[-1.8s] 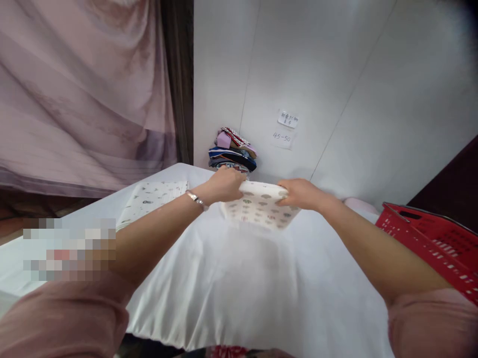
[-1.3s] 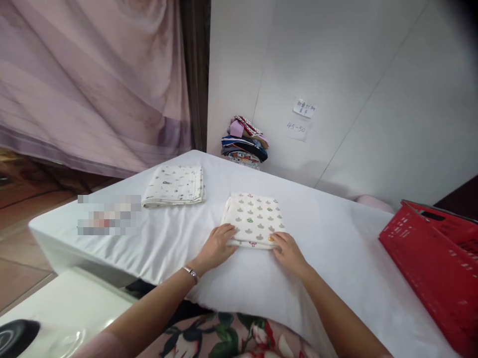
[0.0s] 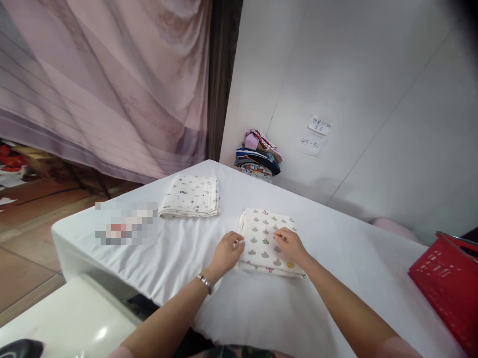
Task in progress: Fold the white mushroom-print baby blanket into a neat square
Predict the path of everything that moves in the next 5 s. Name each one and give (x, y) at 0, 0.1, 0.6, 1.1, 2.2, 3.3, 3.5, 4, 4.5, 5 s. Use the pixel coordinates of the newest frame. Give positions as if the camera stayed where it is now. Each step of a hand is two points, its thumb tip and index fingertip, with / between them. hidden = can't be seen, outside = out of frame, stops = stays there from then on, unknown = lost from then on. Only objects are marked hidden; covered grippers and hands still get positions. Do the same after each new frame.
left hand: (241, 244)/(244, 241) (241, 235)/(242, 233) (248, 225)/(244, 218) (247, 220)/(247, 213) (247, 219)/(247, 218) (245, 217)/(247, 222) (246, 220)/(247, 220) (246, 224)/(245, 223) (247, 222)/(246, 222) (245, 219)/(247, 222)
right hand: (276, 236)/(271, 238) (268, 225)/(262, 224) (255, 224)/(254, 217) (253, 225)/(251, 217) (247, 225)/(250, 224) (250, 226)/(250, 225) (252, 224)/(251, 225) (253, 225)/(251, 225) (253, 224)/(252, 225) (250, 222)/(248, 223)

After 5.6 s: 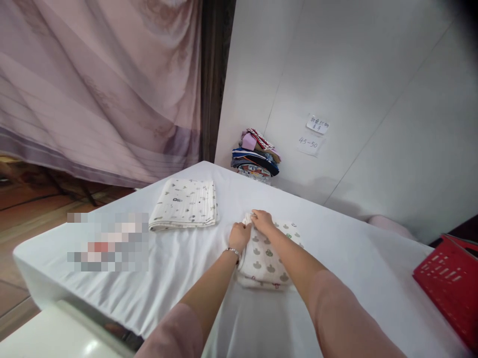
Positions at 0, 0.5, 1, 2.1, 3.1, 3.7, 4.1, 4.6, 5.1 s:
left hand: (249, 223)/(247, 230) (249, 226)/(247, 230) (245, 238)/(242, 253) (238, 267)/(243, 265) (243, 269)/(247, 272) (242, 261)/(243, 266) (252, 244)/(246, 245) (245, 241)/(243, 247) (247, 237)/(244, 242)
right hand: (253, 217)/(250, 214) (252, 219)/(248, 215) (266, 258)/(260, 245) (251, 264)/(246, 269) (273, 260)/(266, 257) (301, 258)/(303, 251) (303, 259)/(305, 251) (302, 256)/(305, 246) (296, 243)/(302, 238)

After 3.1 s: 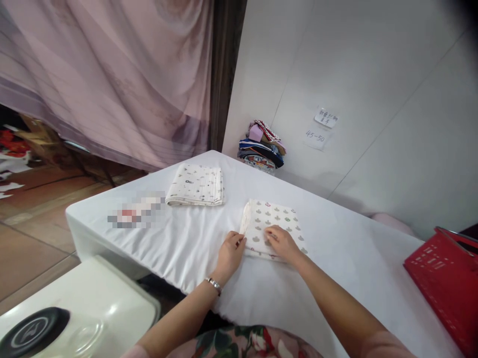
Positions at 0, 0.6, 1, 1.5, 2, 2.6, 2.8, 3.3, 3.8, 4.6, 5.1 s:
white mushroom-print baby blanket: (273, 230) (272, 231) (271, 230) (272, 230) (270, 230) (268, 231) (269, 232) (270, 231) (267, 234) (274, 252) (272, 256)
left hand: (243, 239)/(247, 243) (243, 234)/(243, 238) (252, 222)/(248, 223) (247, 220)/(245, 224) (248, 216)/(245, 221) (248, 211)/(245, 215) (248, 210)/(245, 215) (248, 212)/(245, 215) (249, 214)/(246, 216) (244, 220)/(242, 213) (240, 222)/(234, 218)
right hand: (270, 235)/(264, 233) (296, 238)/(298, 233) (298, 238)/(300, 233) (296, 236)/(301, 229) (293, 226)/(299, 223) (290, 221)/(298, 217) (278, 215)/(284, 205) (252, 208)/(251, 201) (248, 202)/(248, 205) (291, 231)/(296, 240) (280, 222)/(282, 226)

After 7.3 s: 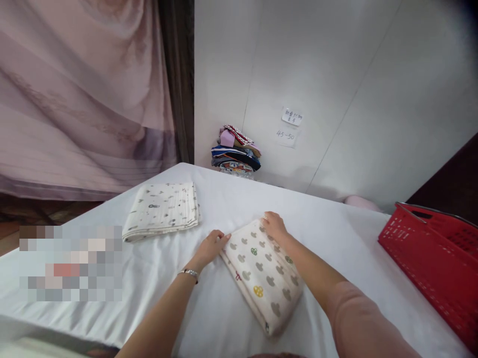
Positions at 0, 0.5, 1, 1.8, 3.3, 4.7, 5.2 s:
white mushroom-print baby blanket: (263, 270) (261, 270) (261, 273) (262, 271) (275, 252) stops
left hand: (227, 236)/(225, 242) (226, 236)/(224, 245) (227, 236)/(224, 247) (243, 244)/(240, 232) (243, 256)/(238, 253) (248, 232)/(246, 236) (247, 225)/(243, 228)
right hand: (261, 222)/(260, 217) (262, 220)/(263, 221) (261, 218)/(263, 220) (260, 218)/(263, 223) (298, 234)/(298, 220) (249, 289)/(244, 264) (247, 291)/(244, 265)

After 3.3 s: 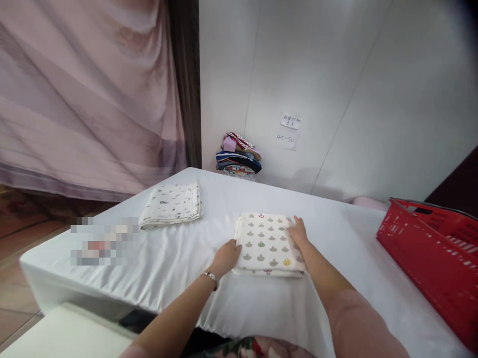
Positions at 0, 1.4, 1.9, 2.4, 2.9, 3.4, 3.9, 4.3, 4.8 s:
left hand: (236, 244)/(234, 242) (243, 224)/(241, 228) (243, 218)/(240, 222) (252, 233)/(253, 226) (244, 235)/(236, 226) (248, 250)/(243, 236) (246, 270)/(255, 260) (244, 271)/(255, 265) (257, 227)/(259, 219)
right hand: (290, 227)/(291, 215) (239, 269)/(237, 250) (237, 271)/(236, 250) (273, 253)/(270, 245) (301, 249)/(302, 244) (302, 254)/(304, 243) (303, 272)/(294, 260) (302, 276)/(290, 266) (256, 258)/(251, 247)

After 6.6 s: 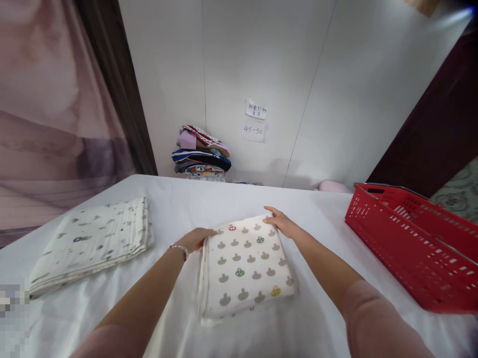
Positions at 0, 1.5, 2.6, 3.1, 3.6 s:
white mushroom-print baby blanket: (244, 265) (237, 251) stops
right hand: (264, 220)/(264, 207) (279, 274)/(266, 262) (264, 269)/(254, 260) (243, 269)/(239, 254) (235, 253)/(237, 237)

